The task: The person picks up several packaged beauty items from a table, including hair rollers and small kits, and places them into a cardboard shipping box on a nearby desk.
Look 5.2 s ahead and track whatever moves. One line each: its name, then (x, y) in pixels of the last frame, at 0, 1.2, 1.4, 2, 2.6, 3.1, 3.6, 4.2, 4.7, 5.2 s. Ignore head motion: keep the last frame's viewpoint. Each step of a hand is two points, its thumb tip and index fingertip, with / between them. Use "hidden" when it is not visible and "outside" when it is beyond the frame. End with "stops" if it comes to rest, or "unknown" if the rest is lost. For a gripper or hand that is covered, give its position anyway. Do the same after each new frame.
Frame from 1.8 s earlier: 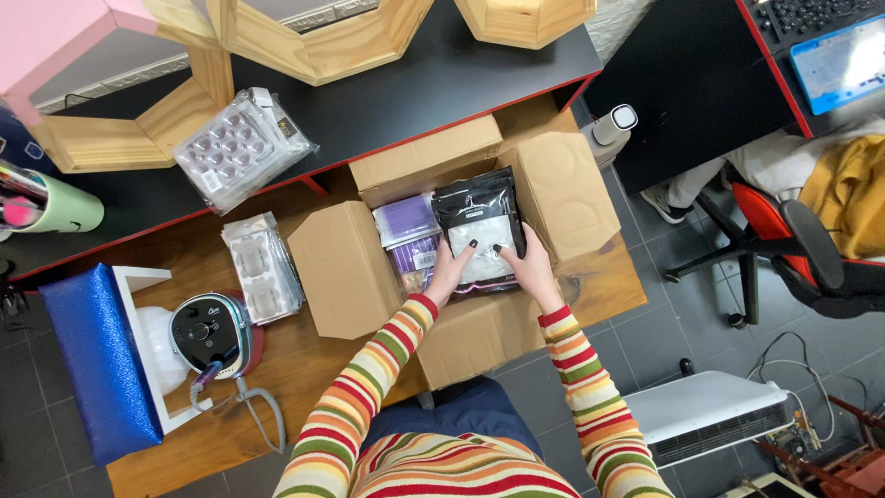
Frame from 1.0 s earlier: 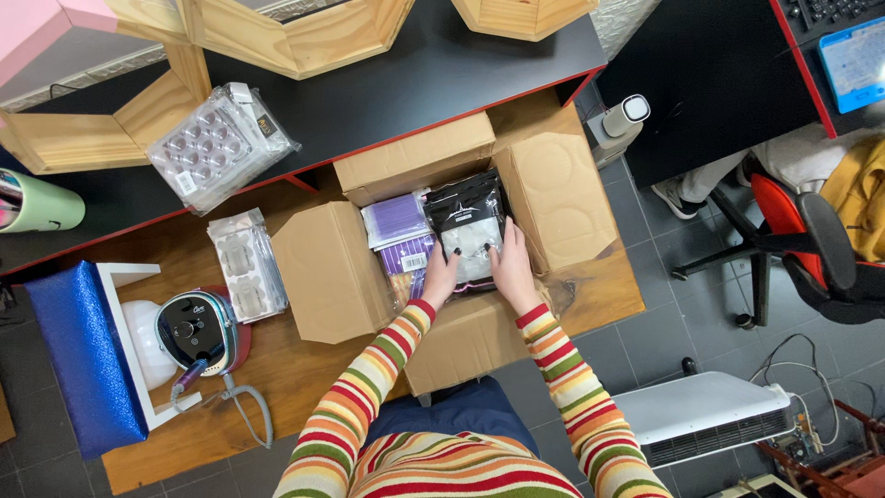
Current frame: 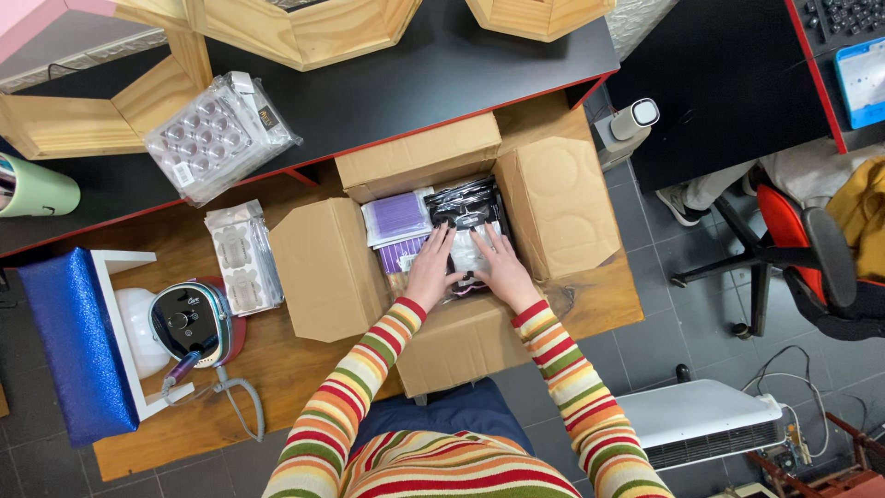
black pouch with white contents: (467, 235) (479, 239) (478, 240) (484, 256) (484, 256) (473, 263) stops
open cardboard box: (440, 246) (443, 243) (443, 243) (448, 257) (448, 258) (436, 267) stops
clear pack of small round pots: (205, 140) (205, 140) (205, 140) (205, 140) (205, 140) (205, 140) (205, 140) (204, 141) (180, 149) (342, 196)
left hand: (466, 277)/(454, 227) (473, 230)/(462, 193) (472, 227)/(464, 200) (478, 233)/(473, 210) (472, 235)/(471, 209) (369, 289)/(372, 270) (219, 326)/(195, 312) (173, 175)/(163, 166) (157, 179)/(165, 174) (312, 273)/(304, 253)
right hand: (474, 274)/(468, 230) (478, 330)/(474, 302) (475, 322)/(474, 302) (479, 353)/(473, 315) (489, 333)/(469, 316) (441, 361)/(429, 316) (277, 322)/(261, 295) (215, 171)/(230, 127) (195, 174)/(221, 131) (349, 207)/(358, 183)

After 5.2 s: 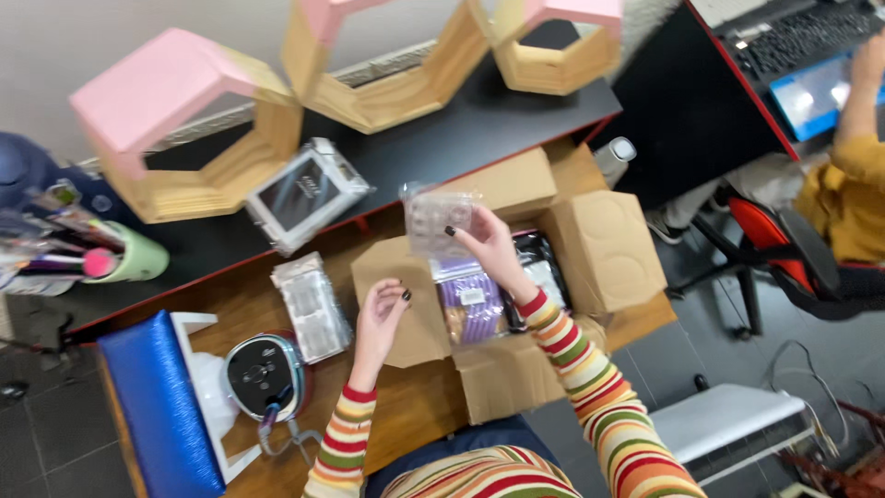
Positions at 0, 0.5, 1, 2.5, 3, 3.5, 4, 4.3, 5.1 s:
clear pack of small round pots: (441, 221) (504, 229) (503, 231) (516, 221) stops
clear case with black label: (301, 194) (301, 194) (301, 194) (280, 204) (282, 208) (329, 233) (450, 289) (493, 303) (481, 308)
left hand: (408, 298)/(396, 282) (404, 330)/(396, 321) (417, 335)/(409, 328) (285, 249)/(250, 233) (288, 238)/(264, 224) (316, 267)/(287, 245) (431, 315)/(409, 288) (463, 347)/(451, 317) (465, 337)/(467, 314)
right hand: (450, 230)/(457, 208) (527, 229)/(514, 219) (520, 228)/(514, 217) (340, 224)/(347, 183) (332, 214)/(346, 186) (383, 227)/(395, 212) (478, 265)/(480, 245) (511, 289)/(519, 267) (492, 292)/(488, 271)

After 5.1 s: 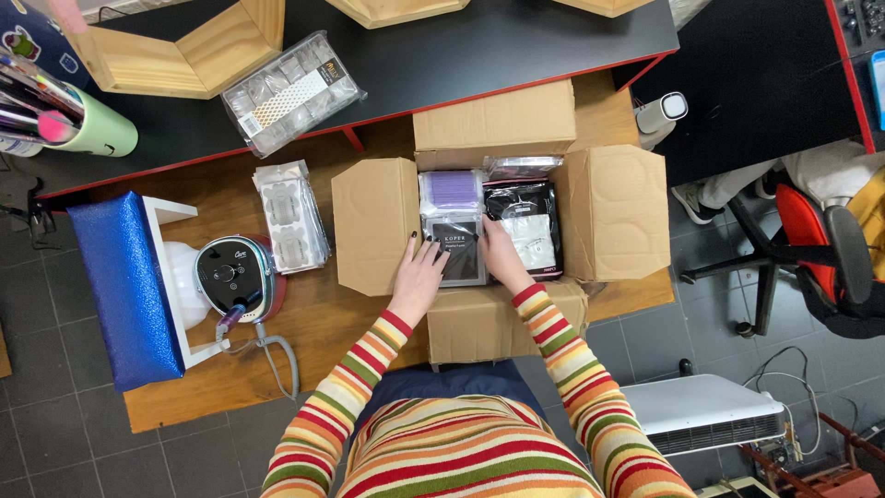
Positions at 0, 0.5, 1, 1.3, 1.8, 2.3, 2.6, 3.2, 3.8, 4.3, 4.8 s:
clear nail tip box with dotted stripe: (292, 94) (292, 94) (292, 94) (292, 93) (302, 106) (324, 123) (338, 160) (423, 251) (463, 253) (479, 227) (464, 201)
left hand: (441, 278)/(447, 254) (437, 271)/(445, 258) (331, 310)/(341, 299) (307, 324)/(317, 314) (287, 297)/(293, 282) (287, 285)/(283, 264) (282, 276)/(254, 250) (396, 313)/(390, 269) (427, 305)/(422, 264) (455, 272)/(425, 237) (448, 265)/(447, 224)
right hand: (479, 237)/(480, 213) (477, 235)/(478, 206) (367, 148)/(367, 125) (322, 98)/(349, 68) (317, 111)/(352, 99) (343, 135)/(362, 128) (359, 159)/(378, 139) (441, 210)/(455, 179) (487, 248)/(496, 225) (500, 241)/(508, 248) (476, 216)/(487, 225)

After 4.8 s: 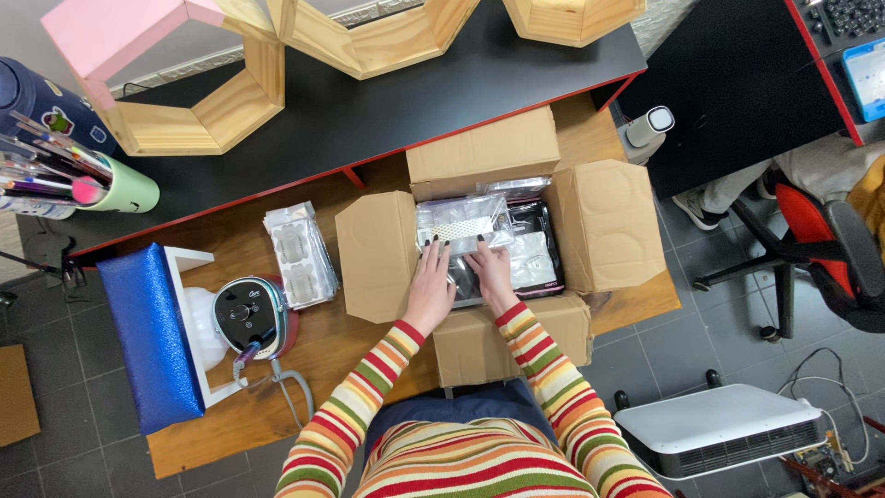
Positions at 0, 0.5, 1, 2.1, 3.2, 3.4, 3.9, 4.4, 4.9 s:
left hand: (452, 285)/(448, 247) (453, 280)/(449, 242) (454, 276)/(449, 236) (456, 277)/(451, 240) (370, 288)/(375, 273) (321, 302)/(313, 286) (302, 279)/(265, 266) (318, 272)/(263, 253) (316, 273)/(262, 254)
right hand: (476, 238)/(488, 246) (499, 244)/(516, 232) (497, 227)/(512, 228) (495, 229)/(510, 221) (426, 263)/(426, 253) (368, 279)/(366, 269) (318, 268)/(322, 251) (315, 256)/(318, 246) (315, 259)/(318, 251)

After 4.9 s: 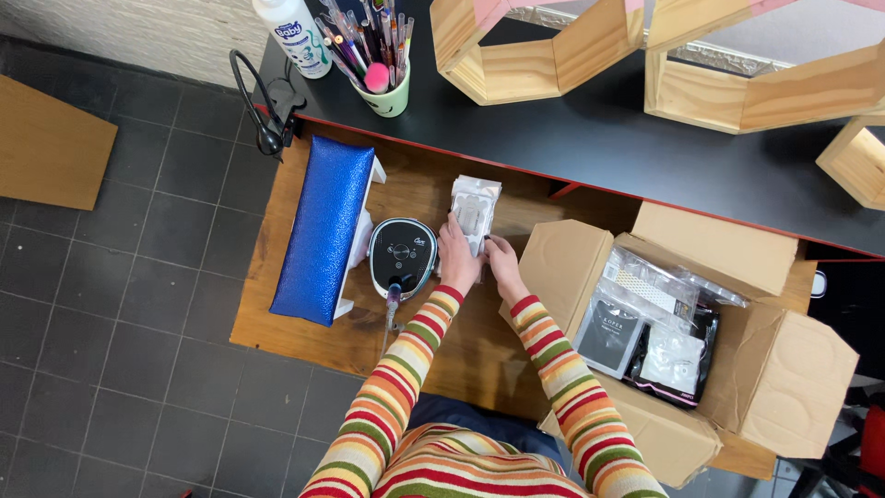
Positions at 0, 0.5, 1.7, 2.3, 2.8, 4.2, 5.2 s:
slim clear nail tip packs: (473, 217) (475, 218) (612, 325) (642, 340) (654, 341) (634, 358) (618, 363)
slim clear nail tip pack: hidden hidden (641, 347) (704, 358) (692, 356) stops
left hand: (484, 259)/(449, 213) (488, 245)/(452, 213) (649, 364)/(607, 314) (686, 373)/(637, 322) (697, 369)/(644, 315) (616, 380)/(662, 346) (592, 351)/(604, 332)
right hand: (483, 243)/(484, 234) (480, 232)/(475, 230) (661, 357)/(656, 339) (737, 377)/(748, 364) (700, 379)/(699, 364) (736, 409)/(739, 389) (627, 354)/(617, 339)

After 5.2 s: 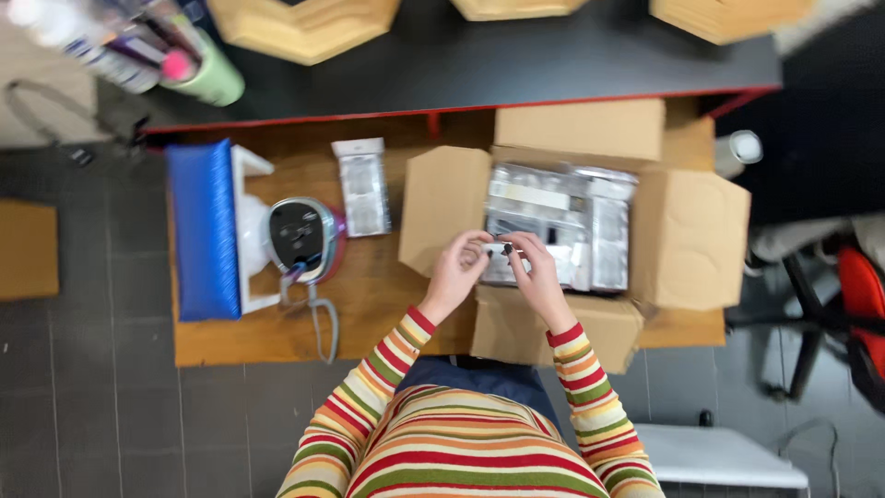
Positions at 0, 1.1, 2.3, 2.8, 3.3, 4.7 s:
slim clear nail tip pack: (362, 188) (363, 180) (340, 191) (417, 226) (513, 241) (541, 243)
slim clear nail tip pack: hidden hidden hidden (386, 229) (442, 236) (500, 237)
left hand: (485, 258)/(490, 236) (356, 212)/(338, 192) (328, 215)/(336, 199) (398, 226)/(422, 223) (459, 258)/(465, 244) (520, 251)/(513, 244)
right hand: (512, 250)/(498, 238) (368, 208)/(383, 198) (329, 205)/(344, 193) (414, 240)/(420, 231) (528, 254)/(527, 238) (555, 280)/(558, 260)

